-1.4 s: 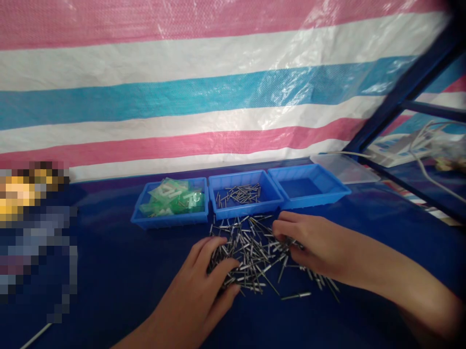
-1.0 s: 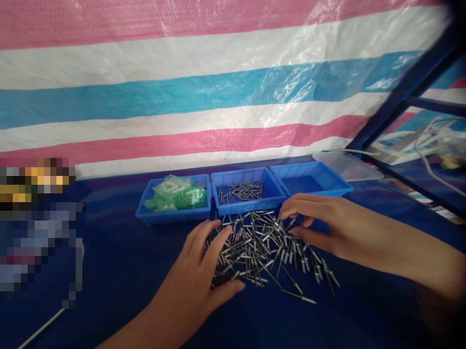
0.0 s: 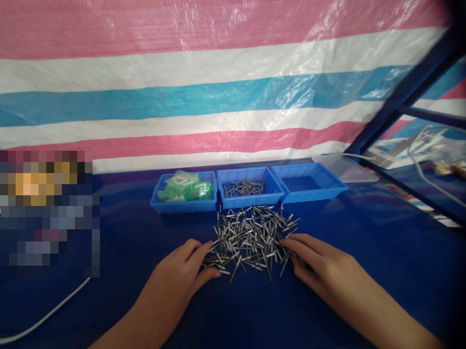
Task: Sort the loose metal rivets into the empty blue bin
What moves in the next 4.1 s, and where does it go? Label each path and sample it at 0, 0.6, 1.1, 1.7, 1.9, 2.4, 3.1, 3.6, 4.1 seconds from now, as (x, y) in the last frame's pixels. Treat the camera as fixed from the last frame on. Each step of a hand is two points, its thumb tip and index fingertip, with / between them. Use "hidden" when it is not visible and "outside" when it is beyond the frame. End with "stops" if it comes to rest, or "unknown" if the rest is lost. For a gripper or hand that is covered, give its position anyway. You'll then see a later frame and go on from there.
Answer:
pile of metal rivets: (250, 240) (250, 242) (245, 232) (251, 246) stops
metal rivet: hidden hidden hidden (262, 170) (253, 181) (238, 210) (238, 208) (245, 198) hidden
left hand: (217, 266)/(216, 246) (250, 273)/(243, 226) (239, 250)/(243, 231) (227, 204)/(231, 195) (228, 202)/(231, 195) (235, 211)/(237, 212) (233, 211)/(238, 208) (236, 216)/(239, 211) (215, 206)/(219, 195)
right hand: (292, 258)/(277, 245) (264, 275)/(263, 222) (255, 238)/(245, 233) (266, 173)/(262, 177) (263, 184)/(261, 183) (241, 216)/(236, 216) (241, 217)/(238, 215) (262, 199)/(258, 198) (278, 199)/(277, 176)

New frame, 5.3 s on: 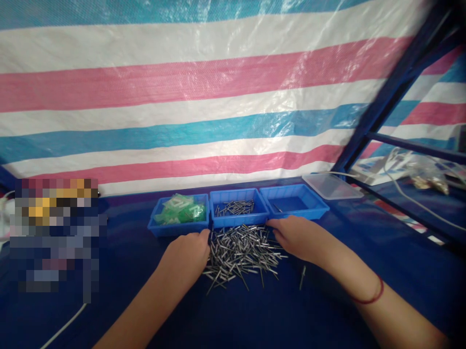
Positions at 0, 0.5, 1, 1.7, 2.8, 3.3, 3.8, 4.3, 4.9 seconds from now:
metal rivet: hidden hidden hidden hidden (255, 228) (240, 233) (236, 231) (238, 228) (283, 201)
left hand: (205, 242)/(209, 236) (206, 244)/(214, 230) (207, 244)/(214, 231) (207, 243)/(214, 233) (220, 233)/(225, 230) (238, 237)/(240, 234) (235, 234)/(236, 234) (231, 234)/(234, 234) (221, 289)/(212, 288)

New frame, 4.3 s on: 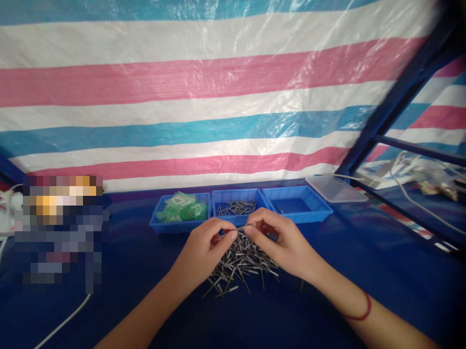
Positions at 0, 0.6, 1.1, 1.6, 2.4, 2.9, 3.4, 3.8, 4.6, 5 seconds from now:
metal rivet: (241, 228) (287, 202) (287, 202) hidden hidden hidden hidden hidden hidden hidden
metal rivet: (301, 286) (301, 286) (248, 231) (229, 227) (233, 225) (264, 194) hidden hidden hidden hidden
metal rivet: hidden hidden hidden hidden hidden hidden (216, 277) (228, 244) (233, 228) (232, 228)
left hand: (233, 234)/(236, 234) (222, 289)/(213, 287) (234, 240)/(237, 230) (227, 226)/(227, 227) (228, 226)/(229, 225) (228, 232)/(230, 231) (216, 281)/(213, 287) (226, 247)/(226, 251) (229, 225)/(229, 227) (229, 226)/(230, 226)
right hand: (250, 228)/(250, 230) (305, 261)/(301, 265) (254, 238)/(248, 240) (232, 230)/(228, 233) (235, 231)/(236, 234) (272, 194)/(271, 201) (270, 199)/(271, 200) (232, 243)/(231, 251) (234, 231)/(235, 241) (233, 232)/(233, 241)

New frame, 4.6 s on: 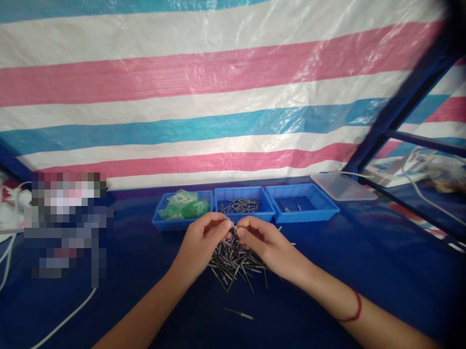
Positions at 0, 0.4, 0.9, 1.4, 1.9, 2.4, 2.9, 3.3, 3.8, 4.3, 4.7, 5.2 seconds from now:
metal rivet: (235, 227) (234, 227) (236, 222) (292, 188) hidden hidden hidden hidden hidden hidden hidden hidden
metal rivet: (239, 313) (239, 313) (239, 313) (239, 313) (244, 305) (237, 234) (238, 227) (239, 228) (241, 222) (296, 185) hidden hidden
metal rivet: hidden hidden hidden hidden hidden hidden hidden hidden hidden hidden (228, 243) (234, 224)
left hand: (231, 223)/(231, 226) (231, 225)/(232, 225) (230, 225)/(230, 224) (242, 277)/(238, 283) (239, 304)/(236, 304) (233, 235)/(234, 231) (233, 227)/(234, 227) (233, 227)/(235, 228) (233, 227)/(233, 228) (233, 242)/(236, 240) (230, 245)/(232, 244) (229, 226)/(230, 227)
right hand: (236, 230)/(237, 239) (235, 230)/(235, 240) (240, 227)/(241, 228) (297, 186)/(295, 191) (258, 219)/(258, 224) (238, 239)/(239, 252) (237, 233)/(234, 243) (236, 233)/(234, 242) (242, 228)/(241, 229) (301, 182)/(298, 187) (280, 193)/(278, 195) (243, 237)/(240, 232)

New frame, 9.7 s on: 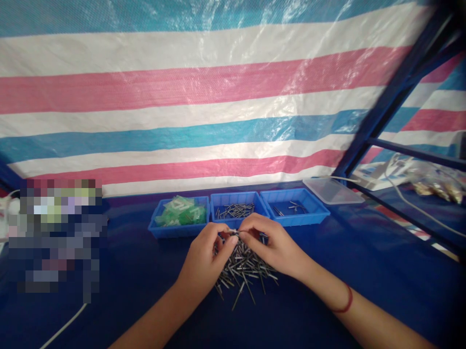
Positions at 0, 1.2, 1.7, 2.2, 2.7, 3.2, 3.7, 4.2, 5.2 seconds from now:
metal rivet: hidden hidden hidden (233, 233) (228, 226) (236, 231) (231, 230) (270, 196) hidden
left hand: (233, 239)/(232, 238) (241, 273)/(239, 277) (243, 277)/(240, 280) (233, 236)/(236, 240) (223, 226)/(227, 230) (234, 235)/(237, 244) (229, 234)/(230, 233) (227, 259)/(226, 255) (228, 247)/(230, 249)

